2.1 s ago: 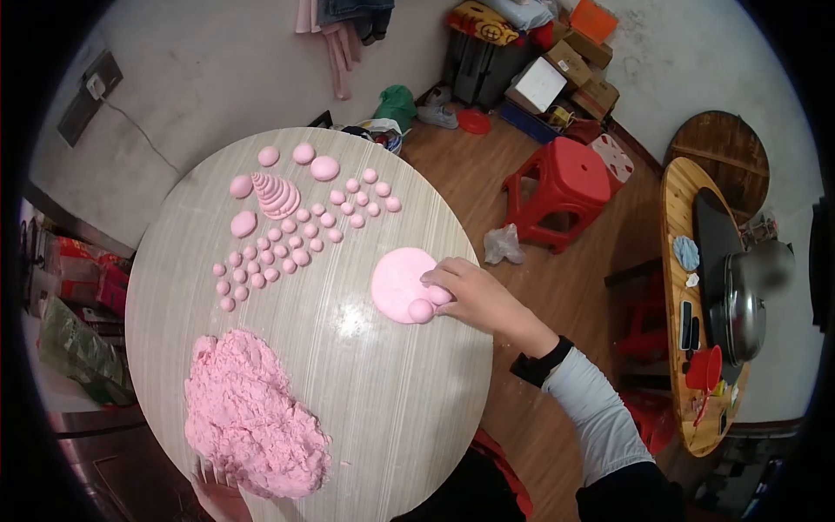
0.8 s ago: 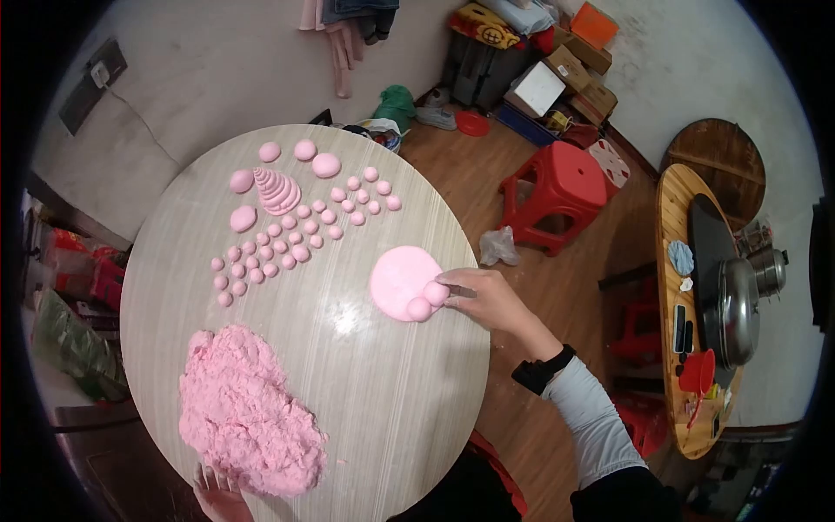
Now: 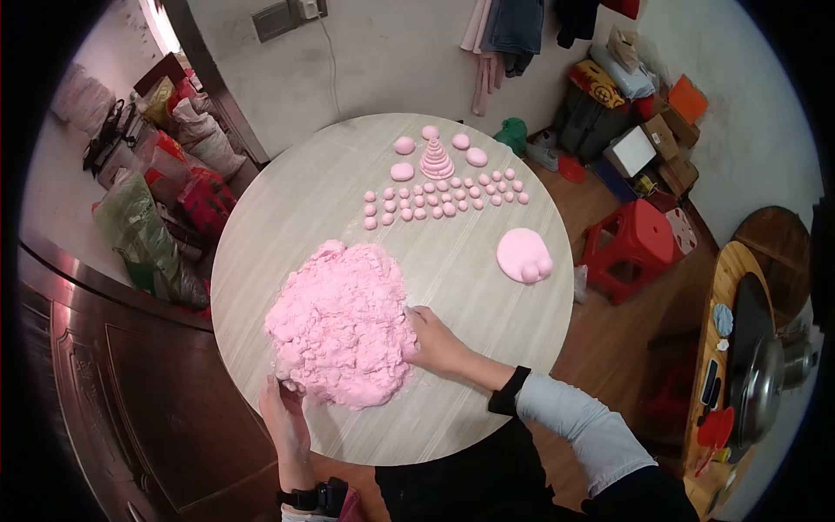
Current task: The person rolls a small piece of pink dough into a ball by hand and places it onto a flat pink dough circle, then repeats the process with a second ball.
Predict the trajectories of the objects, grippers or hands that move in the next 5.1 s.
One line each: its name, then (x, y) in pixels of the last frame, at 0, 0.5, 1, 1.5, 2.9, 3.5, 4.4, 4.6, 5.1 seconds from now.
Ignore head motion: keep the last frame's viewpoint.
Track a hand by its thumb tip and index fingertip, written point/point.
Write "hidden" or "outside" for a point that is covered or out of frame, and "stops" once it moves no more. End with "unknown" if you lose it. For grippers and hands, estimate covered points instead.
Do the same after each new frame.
small pink dough ball: hidden hidden (411, 340) (426, 335) (423, 343) (413, 329) (409, 332) (424, 320) hidden
left hand: (266, 374)/(283, 378) (261, 380)/(276, 384) (257, 383)/(274, 386) (298, 357)/(321, 358) (276, 366)/(291, 366) (268, 375)/(283, 374) (263, 375)/(277, 377) (263, 375)/(280, 375) (367, 339)/(364, 328)
right hand: (403, 355)/(405, 306) (402, 354)/(400, 327) (408, 347)/(404, 330) (418, 310)/(401, 318) (425, 347)/(428, 345) (414, 332)/(420, 330) (409, 338)/(404, 327) (420, 323)/(416, 313) (365, 346)/(352, 346)

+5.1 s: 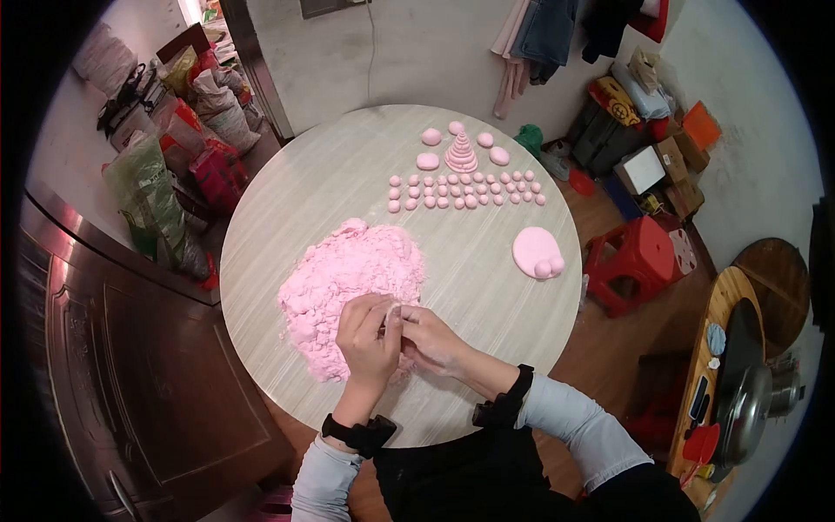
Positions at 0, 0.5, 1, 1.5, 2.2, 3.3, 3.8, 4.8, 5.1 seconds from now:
left hand: (396, 310)/(394, 300) (271, 280)/(300, 319) (269, 285)/(288, 325) (284, 290)/(296, 329) (292, 300)/(310, 338) (367, 318)/(367, 301) (375, 328)/(377, 320) (345, 301)/(367, 286) (356, 292)/(388, 279)
right hand: (391, 318)/(377, 318) (453, 336)/(449, 328) (456, 323)/(455, 317) (457, 326)/(451, 300) (453, 331)/(445, 323) (437, 309)/(440, 319) (426, 341)/(428, 327) (396, 288)/(392, 323) (367, 330)/(365, 282)

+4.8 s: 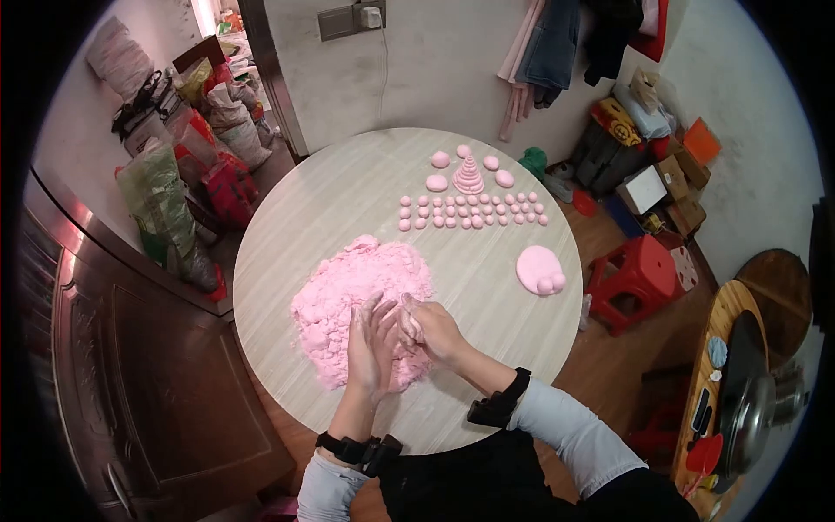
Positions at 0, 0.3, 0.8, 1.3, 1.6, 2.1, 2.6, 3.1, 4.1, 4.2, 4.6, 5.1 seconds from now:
small pink dough ball: hidden hidden hidden hidden hidden hidden hidden hidden (380, 360) (373, 365) (388, 369) (402, 381)
left hand: (361, 308)/(381, 295) (371, 300)/(401, 290) (356, 309)/(369, 339) (351, 317)/(381, 288) (333, 321)/(360, 284) (321, 323)/(356, 300) (305, 311)/(341, 280) (322, 314)/(358, 278) (296, 365)/(286, 272) (292, 363)/(272, 273) (346, 402)/(301, 294) (381, 442)/(320, 324)
right hand: (408, 297)/(404, 329) (382, 334)/(380, 290) (433, 306)/(400, 268) (329, 363)/(325, 296) (319, 360)/(311, 297) (311, 352)/(298, 297) (316, 333)/(312, 270) (317, 328)/(319, 263) (382, 291)/(357, 260) (387, 302)/(352, 274) (410, 293)/(365, 261) (425, 297)/(366, 269)

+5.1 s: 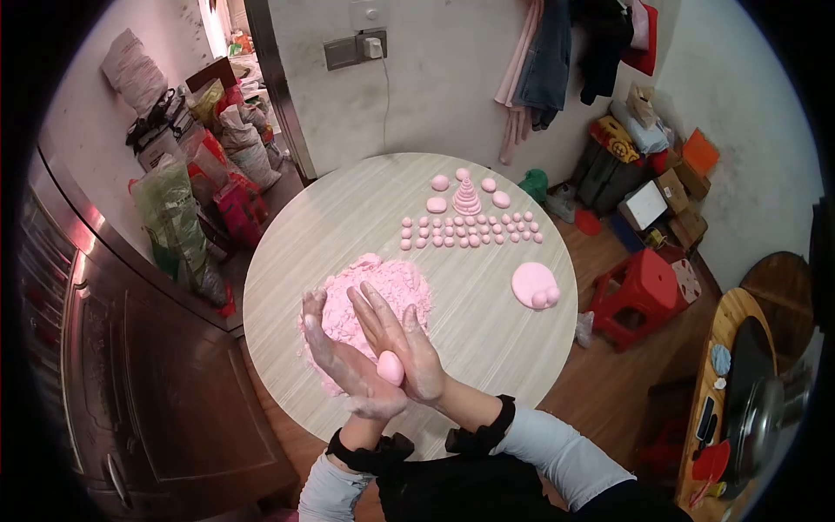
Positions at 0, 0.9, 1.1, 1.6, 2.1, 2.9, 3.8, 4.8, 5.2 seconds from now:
small pink dough ball: (390, 368) (385, 374) (416, 365) (401, 368) (402, 365) (383, 333) hidden (406, 371) (410, 368)
left hand: (367, 416)/(321, 312) (343, 396)/(297, 285) (408, 406)/(365, 303) (328, 344)/(313, 264) (424, 388)/(385, 294) (335, 284)/(344, 258) (459, 358)/(451, 284) (364, 375)/(344, 298) (386, 372)/(364, 292)
right hand: (413, 297)/(364, 276) (402, 331)/(370, 272) (422, 305)/(388, 255) (432, 346)/(404, 265) (406, 302)/(382, 271) (382, 282)/(382, 258) (445, 269)/(403, 263) (417, 313)/(393, 285) (425, 303)/(399, 287)

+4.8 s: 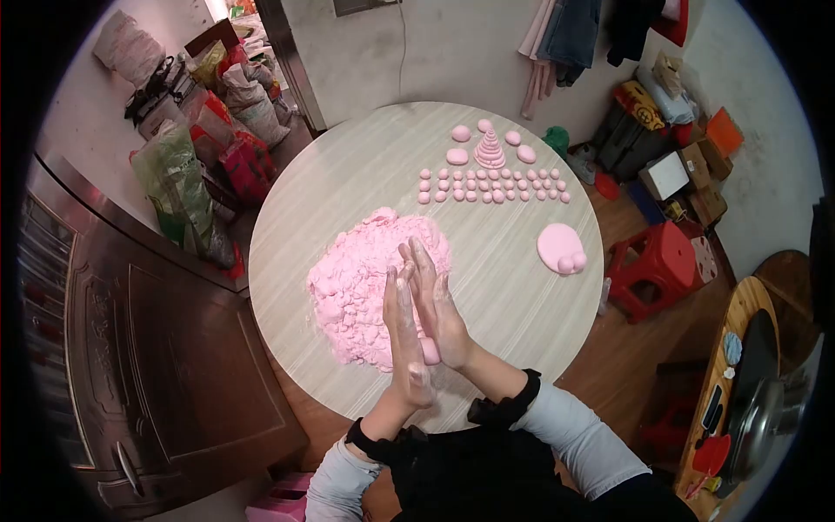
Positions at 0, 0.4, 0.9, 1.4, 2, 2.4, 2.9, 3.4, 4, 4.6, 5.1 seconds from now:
small pink dough ball: (429, 351) (434, 346) (423, 353) (438, 372) (459, 368) (459, 365) (447, 347) (475, 339) (464, 321) (473, 319) (480, 318)
left hand: (381, 362)/(357, 264) (409, 362)/(381, 257) (339, 316)/(328, 252) (368, 366)/(358, 267) (365, 300)/(371, 249) (397, 302)/(388, 253) (378, 313)/(372, 255) (499, 335)/(472, 269) (433, 267)/(408, 225) (496, 285)/(474, 240) (456, 262)/(448, 214)
right hand: (443, 282)/(414, 246) (450, 268)/(419, 247) (460, 298)/(416, 257) (463, 273)/(423, 238) (500, 285)/(453, 226) (487, 307)/(467, 237) (482, 254)/(448, 211) (497, 237)/(465, 213) (496, 257)/(443, 244) (498, 238)/(455, 229) (508, 256)/(461, 247)

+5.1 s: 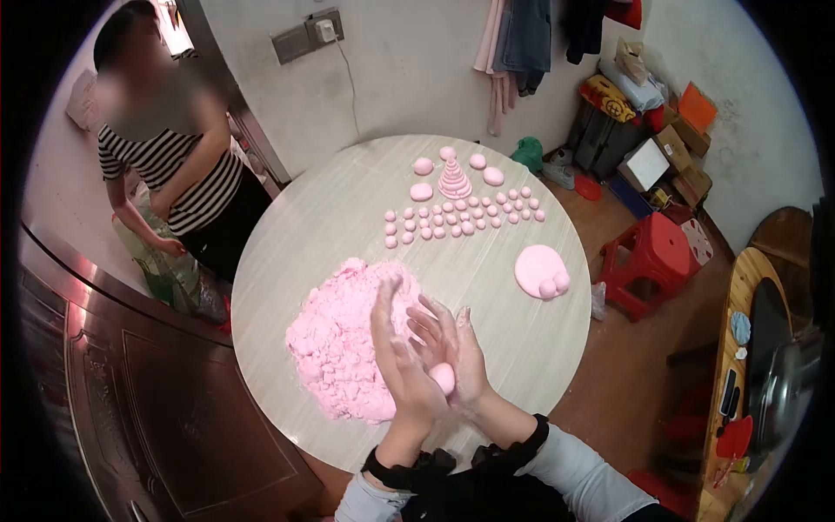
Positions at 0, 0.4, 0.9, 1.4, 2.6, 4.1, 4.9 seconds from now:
small pink dough ball: (441, 378) (432, 383) (423, 391) (391, 393) (420, 385) (566, 264) (563, 264)
left hand: (392, 337)/(387, 279) (380, 322)/(352, 290) (365, 385)/(387, 313) (329, 401)/(325, 310) (370, 348)/(411, 319) (317, 335)/(329, 322) (317, 341)/(325, 331)
right hand: (468, 306)/(422, 299) (457, 323)/(399, 329) (446, 299)/(400, 296) (406, 311)/(379, 303) (425, 404)/(407, 369) (569, 266)/(567, 258) (572, 259)/(568, 261)

